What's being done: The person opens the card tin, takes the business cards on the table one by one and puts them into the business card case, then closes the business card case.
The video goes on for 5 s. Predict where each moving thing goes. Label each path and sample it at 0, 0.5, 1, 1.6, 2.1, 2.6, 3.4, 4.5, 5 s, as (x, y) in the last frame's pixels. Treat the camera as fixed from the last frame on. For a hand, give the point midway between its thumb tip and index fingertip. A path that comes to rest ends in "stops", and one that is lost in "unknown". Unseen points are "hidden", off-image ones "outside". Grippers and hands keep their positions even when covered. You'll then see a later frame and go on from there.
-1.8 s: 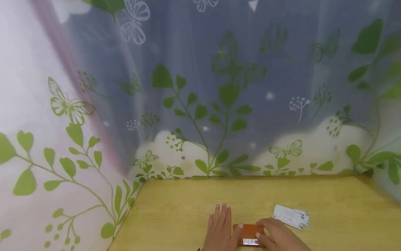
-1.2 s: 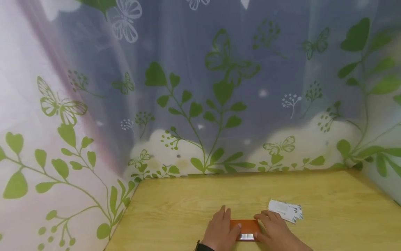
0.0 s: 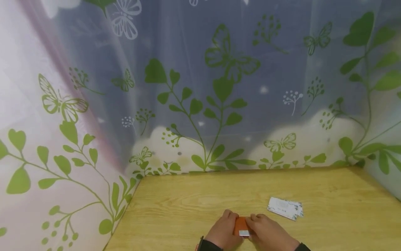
orange card case with blue metal interior: (243, 227) (243, 227) (245, 227) (245, 228) (245, 225) (245, 223) (244, 220) stops
left hand: (238, 222) (240, 222) (240, 223) (239, 220) (238, 217) (239, 217) (236, 213) stops
right hand: (243, 226) (244, 226) (244, 225) (243, 217) (244, 209) (245, 206) (247, 204) (247, 209) (249, 211)

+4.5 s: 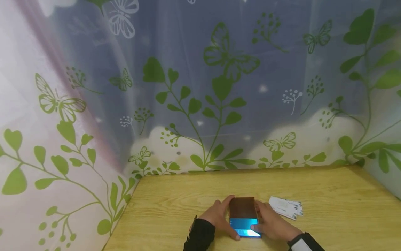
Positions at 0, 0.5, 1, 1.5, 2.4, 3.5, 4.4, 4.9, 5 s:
white floral business card: (284, 208) (284, 208) (284, 208) (278, 206) (276, 206) (272, 205) (272, 204) (271, 196) (270, 194)
right hand: (246, 209) (249, 211) (256, 207) (276, 205) (276, 208) (274, 205) (271, 209) (271, 196) (270, 194)

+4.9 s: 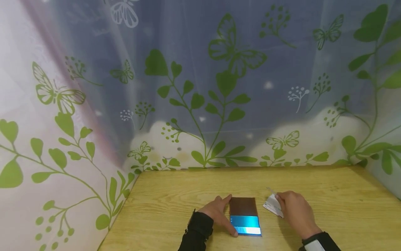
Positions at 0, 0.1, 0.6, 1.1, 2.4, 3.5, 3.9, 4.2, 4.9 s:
white floral business card: (274, 195) (272, 193) (266, 199) (253, 201) (246, 208) (246, 213) stops
right hand: (273, 194) (271, 193) (264, 193) (256, 200) (252, 205) (251, 209) stops

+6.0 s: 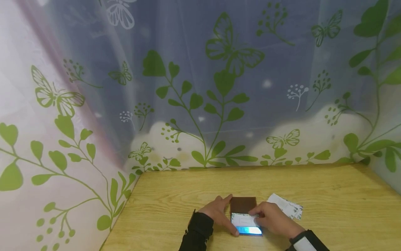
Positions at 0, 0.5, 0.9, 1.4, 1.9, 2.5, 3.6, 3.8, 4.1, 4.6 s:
white floral business card: (286, 206) (286, 206) (286, 206) (286, 206) (286, 206) (286, 206) (283, 204) (282, 203) (270, 198) (262, 197)
right hand: (248, 213) (249, 213) (250, 215) (250, 215) (250, 214) (252, 206) (267, 206) (268, 203) (270, 197) (263, 191)

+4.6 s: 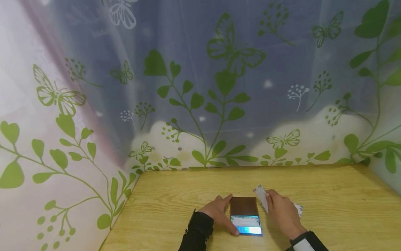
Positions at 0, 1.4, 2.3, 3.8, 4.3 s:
white floral business card: (263, 197) (251, 203) (246, 210) (246, 219) (246, 219)
right hand: (263, 191) (254, 199) (249, 206) (247, 211) (247, 212)

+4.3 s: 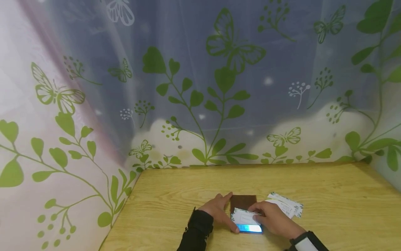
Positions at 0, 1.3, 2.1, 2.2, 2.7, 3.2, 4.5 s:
white business card: (285, 204) (285, 204) (285, 204) (285, 204) (285, 204) (281, 203) (261, 198)
right hand: (247, 210) (248, 211) (247, 213) (247, 213) (247, 210) (263, 200) (261, 192)

